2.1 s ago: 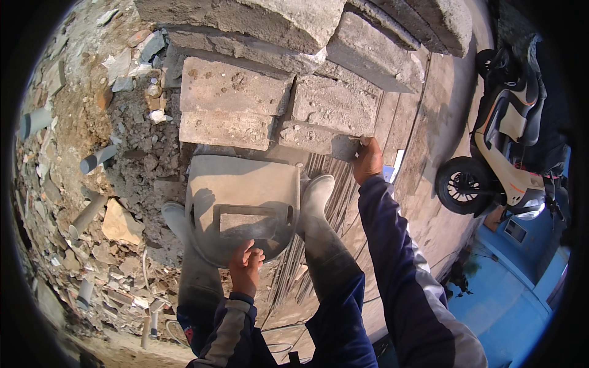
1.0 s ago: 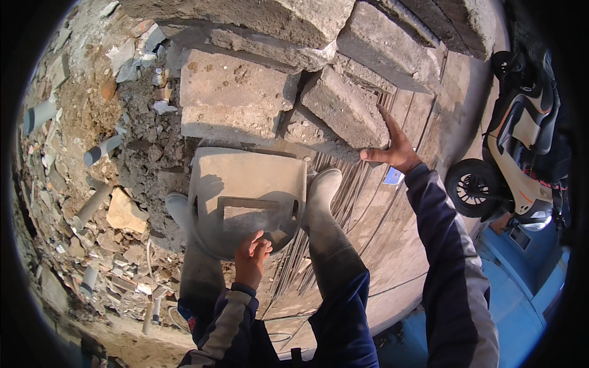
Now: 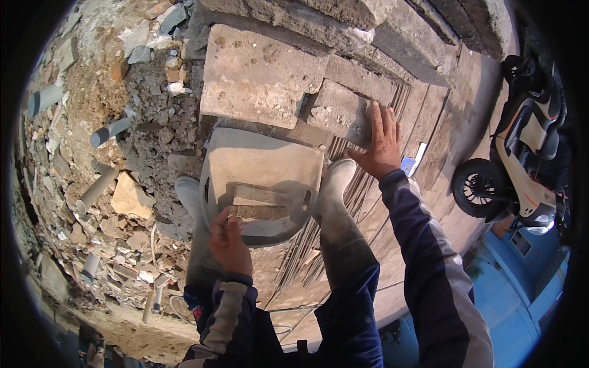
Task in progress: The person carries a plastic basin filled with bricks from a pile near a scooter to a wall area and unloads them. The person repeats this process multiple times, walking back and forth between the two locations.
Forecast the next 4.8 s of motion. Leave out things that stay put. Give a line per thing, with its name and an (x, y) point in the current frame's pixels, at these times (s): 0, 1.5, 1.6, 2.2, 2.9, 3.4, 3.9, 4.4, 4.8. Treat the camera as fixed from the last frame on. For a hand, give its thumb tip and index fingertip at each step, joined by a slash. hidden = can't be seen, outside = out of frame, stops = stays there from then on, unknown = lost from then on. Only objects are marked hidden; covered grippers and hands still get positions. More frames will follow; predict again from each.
brownish concrete brick: (342, 113) (334, 119) (333, 120) (335, 156) (257, 185) stops
pale concrete brick: (249, 102) (249, 102) (249, 102) (249, 102) (246, 104) (223, 108) stops
pitted concrete brick: (318, 9) (318, 9) (318, 9) (318, 9) (318, 9) (318, 9) outside (304, 82) (254, 224)
left hand: (232, 219)/(229, 211) (249, 225)/(248, 217) (250, 226)/(248, 217) (249, 222)/(249, 214) (246, 224)/(245, 215) (246, 223)/(245, 214) (227, 222)/(228, 213) (195, 224)/(198, 216) (207, 226)/(209, 218)
right hand: (349, 152)/(371, 107) (342, 139)/(374, 118) (341, 143)/(373, 116) (344, 188)/(349, 156) (293, 100)/(311, 97) (332, 82)/(372, 63) outside (376, 136)/(355, 48) (268, 223)/(265, 193)

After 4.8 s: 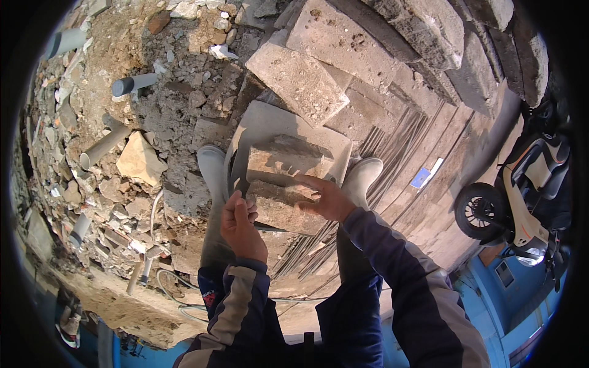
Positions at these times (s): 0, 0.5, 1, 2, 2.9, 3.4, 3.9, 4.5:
gray plastic basin: (287, 166) (287, 166) (287, 166) (280, 169) (365, 264) hidden outside outside
rough concrete brick: (302, 149) (302, 149) (302, 149) (302, 149) (404, 248) hidden outside outside
brownish concrete brick: (283, 166) (283, 166) (283, 166) (283, 166) (345, 260) hidden hidden hidden
pale concrete brick: (297, 84) (294, 80) (272, 167) (251, 180) (311, 285) outside outside outside
pitted concrete brick: (286, 206) (286, 210) (286, 210) (286, 210) (306, 353) outside outside outside
left hand: (239, 201)/(241, 193) (247, 201)/(250, 191) (237, 202)/(236, 193) (213, 156)/(216, 154) (239, 228)/(255, 211) outside outside (271, 359)/(269, 355)
right hand: (303, 208)/(303, 177) (297, 114)/(316, 61) (301, 195)/(282, 164) (323, 188)/(329, 191) (426, 299)/(417, 304) unknown

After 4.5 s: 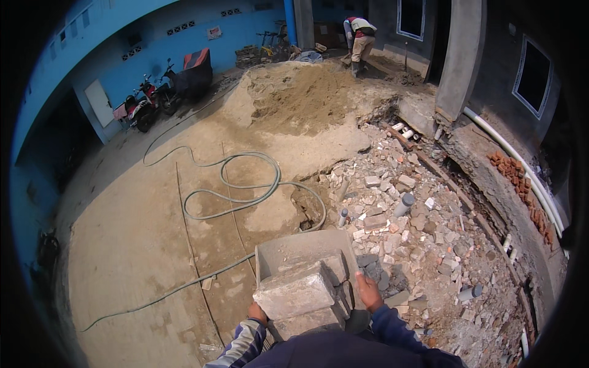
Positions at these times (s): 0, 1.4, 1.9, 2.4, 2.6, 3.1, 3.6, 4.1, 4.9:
gray plastic basin: (308, 281) (202, 138) (203, 116) (219, 111) (222, 109) (214, 103) (212, 98) (207, 92) (205, 81)
rough concrete brick: (329, 264) (213, 136) (210, 118) (227, 115) (228, 114) (223, 104) (221, 95) (215, 91) (211, 81)
pale concrete brick: (294, 292) (194, 146) (197, 120) (215, 113) (218, 111) (209, 105) (208, 100) (203, 94) (201, 83)
pitted concrete brick: (308, 322) (203, 147) (207, 124) (212, 121) (212, 118) (203, 109) (206, 102) (207, 93) (205, 82)
right hand: (359, 273)/(356, 286) (219, 127)/(223, 138) (215, 112)/(216, 122) (223, 114)/(227, 120) (222, 114)/(227, 119) (215, 102)/(219, 105) (220, 92)/(224, 93) (217, 86)/(220, 87) (213, 76)/(215, 77)

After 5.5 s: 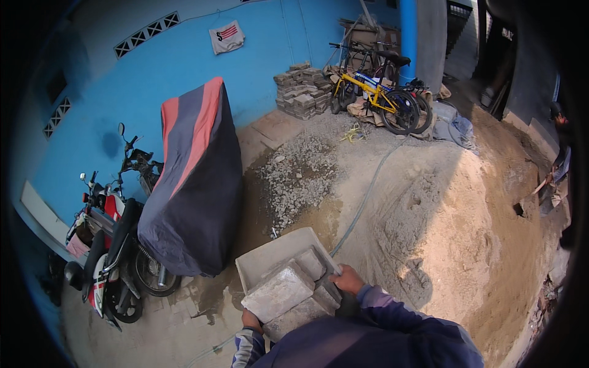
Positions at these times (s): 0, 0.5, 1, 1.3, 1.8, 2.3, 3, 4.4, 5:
gray plastic basin: (288, 279) (282, 208) (275, 156) (277, 136) (281, 114) (281, 100) (285, 89) (301, 103) (302, 103)
rough concrete brick: (308, 263) (298, 188) (289, 137) (287, 120) (291, 101) (290, 88) (292, 79) (306, 92) (305, 86)
pale concrete brick: (278, 293) (267, 207) (265, 152) (267, 132) (273, 109) (274, 95) (279, 83) (298, 98) (301, 85)
pitted concrete brick: (302, 313) (276, 215) (274, 152) (273, 130) (276, 105) (279, 89) (279, 78) (294, 91) (297, 84)
left hand: (243, 299)/(255, 296) (237, 209)/(247, 211) (239, 158)/(246, 164) (246, 138)/(251, 145) (255, 113)/(258, 119) (260, 97)/(262, 103) (266, 87)/(269, 91) (289, 95)/(289, 98) (300, 86)/(302, 84)
right hand: (330, 277)/(335, 273) (312, 200)/(317, 201) (300, 142)/(304, 143) (296, 125)/(300, 126) (296, 103)/(299, 104) (296, 89)/(298, 92) (295, 79)/(297, 81) (310, 100)/(310, 102) (315, 98)/(313, 101)

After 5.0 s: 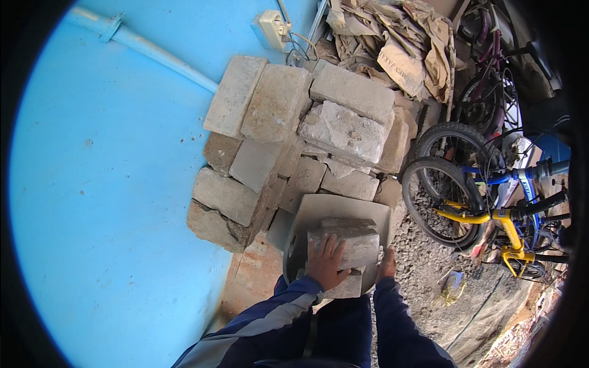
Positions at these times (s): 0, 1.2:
pale concrete brick: (343, 248) (237, 179)
pitted concrete brick: (341, 284) (329, 280)
left hand: (345, 269)/(340, 240) (223, 193)/(221, 149)
right hand: (388, 248)/(380, 248) (349, 278)/(362, 270)

